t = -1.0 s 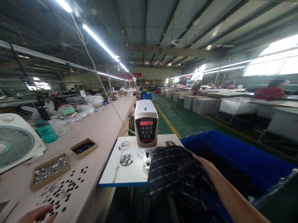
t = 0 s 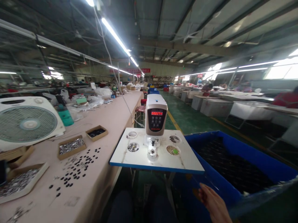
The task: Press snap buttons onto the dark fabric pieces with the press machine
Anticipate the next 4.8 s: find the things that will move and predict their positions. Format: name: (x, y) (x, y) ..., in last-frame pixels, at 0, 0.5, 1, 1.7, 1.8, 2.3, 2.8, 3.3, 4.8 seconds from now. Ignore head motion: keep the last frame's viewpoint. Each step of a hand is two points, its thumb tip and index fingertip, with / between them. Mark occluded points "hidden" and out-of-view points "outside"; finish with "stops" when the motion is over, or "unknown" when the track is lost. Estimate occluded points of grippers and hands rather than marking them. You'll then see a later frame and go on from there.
dark printed fabric piece: hidden hidden hidden outside outside outside outside outside (110, 201)

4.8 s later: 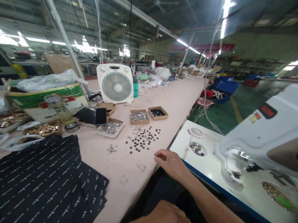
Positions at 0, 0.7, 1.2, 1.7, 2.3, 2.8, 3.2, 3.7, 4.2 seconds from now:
dark printed fabric piece: (172, 195) outside outside outside outside outside outside outside outside
black snap button cap: hidden (149, 144) (167, 187) outside outside outside hidden hidden hidden
right hand: (156, 158)/(155, 158) (150, 147)/(149, 150) (176, 182)/(177, 184) outside outside outside outside unknown

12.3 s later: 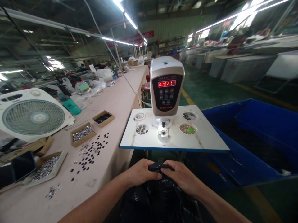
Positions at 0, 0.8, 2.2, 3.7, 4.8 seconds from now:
dark printed fabric piece: (158, 195) (162, 166) (163, 151) (162, 153) (176, 147)
left hand: (163, 179)/(162, 178) (167, 153)/(167, 153) (164, 132)/(163, 133) (162, 132)/(159, 131) (139, 143)/(135, 139)
right hand: (161, 169)/(160, 173) (170, 151)/(168, 153) (165, 129)/(166, 134) (166, 129)/(167, 132) (194, 129)/(192, 131)

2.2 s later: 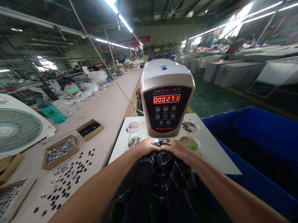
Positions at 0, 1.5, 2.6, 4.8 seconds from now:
dark printed fabric piece: (159, 177) (159, 178) (176, 172) hidden
left hand: (161, 150)/(160, 150) (158, 149)/(155, 147) (128, 170)/(124, 160) unknown
right hand: (161, 146)/(162, 152) (163, 145)/(164, 147) (198, 149)/(195, 151) outside

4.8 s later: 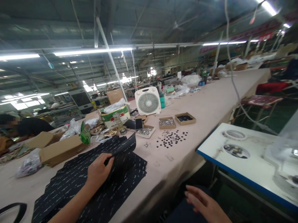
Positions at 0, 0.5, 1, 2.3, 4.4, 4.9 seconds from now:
dark printed fabric piece: (114, 170) (165, 185) (184, 201) (164, 204) outside outside
left hand: (112, 158)/(111, 157) (160, 191)/(161, 175) (185, 181)/(184, 176) (176, 187)/(178, 193) (202, 187)/(206, 187) (210, 213)/(207, 201)
right hand: (192, 196)/(188, 190) (181, 188)/(174, 183) (214, 207)/(203, 193) (184, 201)/(170, 188) outside/(283, 209) (223, 204)/(224, 213)

